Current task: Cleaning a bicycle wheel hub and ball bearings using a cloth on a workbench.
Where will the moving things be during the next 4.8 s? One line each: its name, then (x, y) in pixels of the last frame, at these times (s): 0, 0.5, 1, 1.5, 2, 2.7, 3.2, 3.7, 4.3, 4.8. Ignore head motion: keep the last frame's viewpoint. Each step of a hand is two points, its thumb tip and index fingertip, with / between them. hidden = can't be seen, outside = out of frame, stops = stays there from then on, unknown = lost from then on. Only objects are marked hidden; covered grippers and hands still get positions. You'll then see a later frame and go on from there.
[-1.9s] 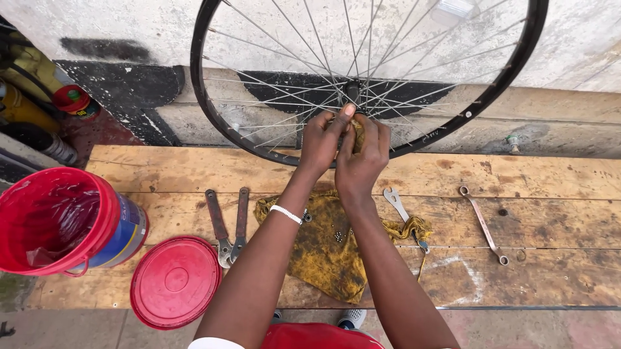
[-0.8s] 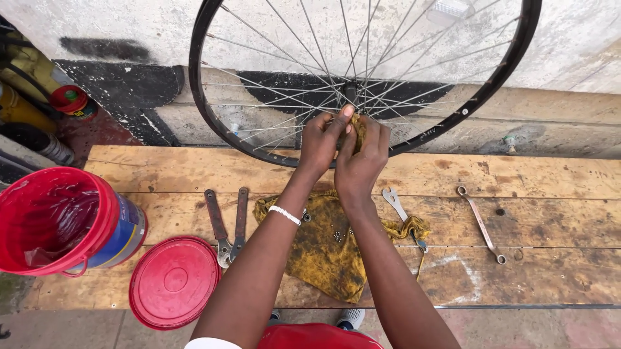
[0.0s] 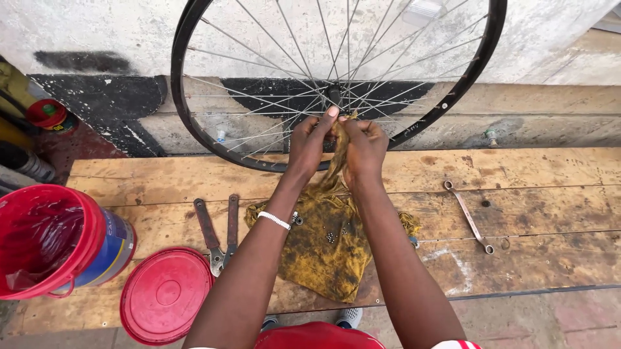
black spoked bicycle wheel: (335, 87) (332, 87) (336, 91) (340, 88) (340, 83) (346, 88) (340, 89) (337, 88) (353, 84) (331, 86)
left hand: (332, 112)/(334, 128) (327, 111)/(332, 128) (339, 110)/(340, 129) (340, 110)/(340, 130) (339, 106)/(340, 125) (347, 109)/(340, 129) (340, 108)/(343, 126) (335, 110)/(336, 126) (349, 109)/(348, 125) (326, 113)/(323, 112)
right hand: (344, 118)/(352, 125) (335, 125)/(343, 122) (347, 127)/(358, 115) (350, 126)/(346, 132) (347, 121)/(339, 132) (346, 119)/(344, 129) (348, 121)/(349, 128) (350, 122)/(344, 126) (358, 122)/(358, 124) (382, 155)/(368, 158)

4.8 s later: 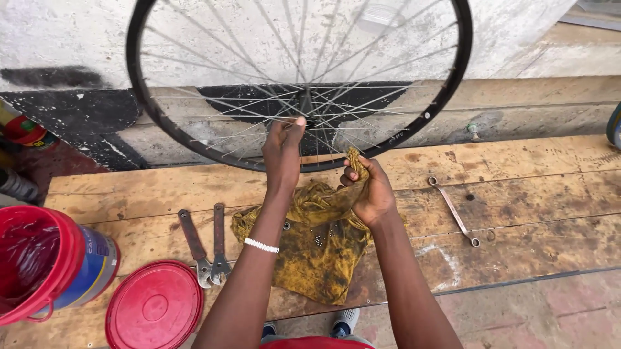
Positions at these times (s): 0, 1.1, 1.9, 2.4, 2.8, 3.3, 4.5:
black spoked bicycle wheel: (305, 92) (267, 210) (321, 172) (315, 140) (313, 122) (311, 118) (310, 110)
stained yellow cloth: (315, 236) (328, 248) (322, 252) (320, 252) (318, 246) (319, 240) (307, 246)
left hand: (301, 119)/(299, 118) (238, 225)/(251, 182) (109, 191)/(138, 151) (135, 121)/(148, 118) (144, 91)/(156, 91) (162, 87)/(130, 86) (301, 130)/(303, 108)
right hand: (362, 157)/(349, 161) (400, 181)/(394, 187) (487, 153)/(445, 166) (467, 121)/(432, 128) (453, 115)/(425, 115) (449, 138)/(454, 135) (316, 126)/(328, 127)

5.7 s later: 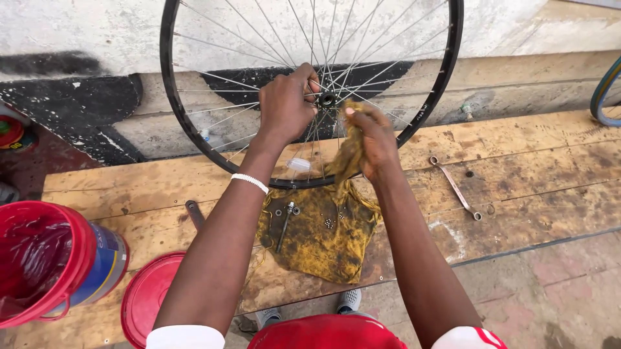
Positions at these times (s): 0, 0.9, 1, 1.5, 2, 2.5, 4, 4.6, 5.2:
left hand: (304, 105)/(317, 87) (317, 109)/(321, 88) (317, 111)/(321, 88) (319, 109)/(321, 87) (317, 91)/(316, 90) (318, 88)/(311, 89) (322, 86)/(315, 88) stops
right hand: (352, 113)/(352, 112) (361, 101)/(360, 110) (358, 100)/(366, 108) (336, 123)/(334, 105) (328, 101)/(328, 96) (322, 114)/(326, 102) (359, 107)/(358, 117) (330, 106)/(331, 102) (328, 106)/(328, 102)

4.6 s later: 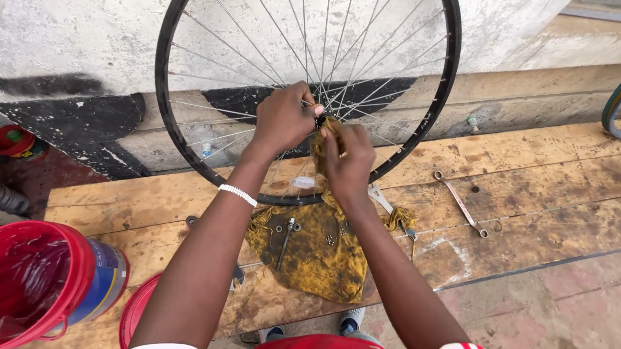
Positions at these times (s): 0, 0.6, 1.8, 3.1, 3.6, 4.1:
right hand: (327, 128)/(329, 123) (326, 127)/(327, 122) (342, 123)/(345, 130) (332, 129)/(334, 119) (362, 135)/(359, 128) (371, 135)/(361, 140)

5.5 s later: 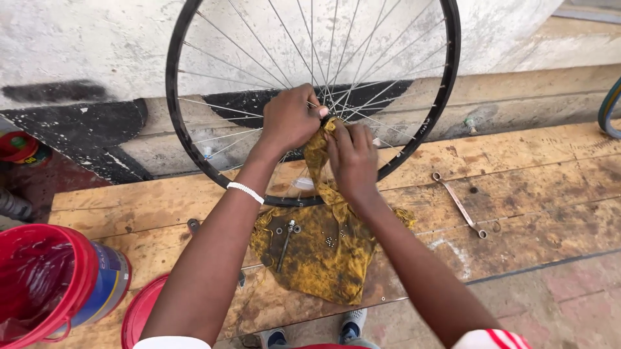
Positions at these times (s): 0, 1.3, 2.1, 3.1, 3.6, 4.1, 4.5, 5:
stained yellow cloth: (322, 242) (319, 247) (316, 245) (318, 241) (309, 249) (319, 241) (309, 248) (317, 239)
right hand: (328, 135)/(334, 125) (337, 129)/(340, 122) (331, 133)/(324, 141) (338, 137)/(330, 142) (318, 137)/(328, 125) (328, 134)/(328, 126) (308, 144)/(323, 122) (335, 133)/(341, 126)

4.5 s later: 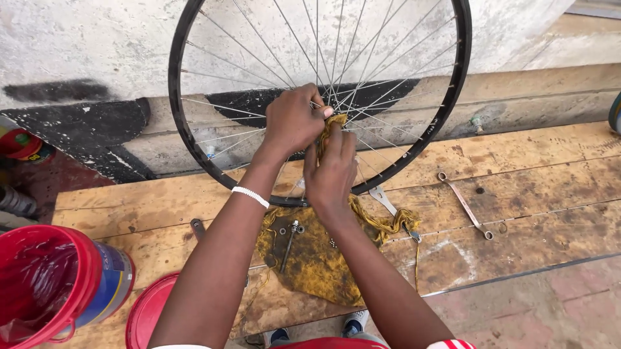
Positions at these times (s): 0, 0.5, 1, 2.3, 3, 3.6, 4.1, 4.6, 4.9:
stained yellow cloth: (316, 252) (325, 243) (320, 249) (320, 246) (321, 250) (322, 246) (323, 244) (324, 250) (324, 243)
right hand: (316, 145)/(332, 123) (344, 134)/(350, 127) (342, 131)/(345, 125) (337, 123)/(350, 116) (340, 134)/(338, 123) (341, 130)/(350, 119) (342, 127)/(341, 143) (343, 129)/(340, 140) (340, 123)/(335, 134)

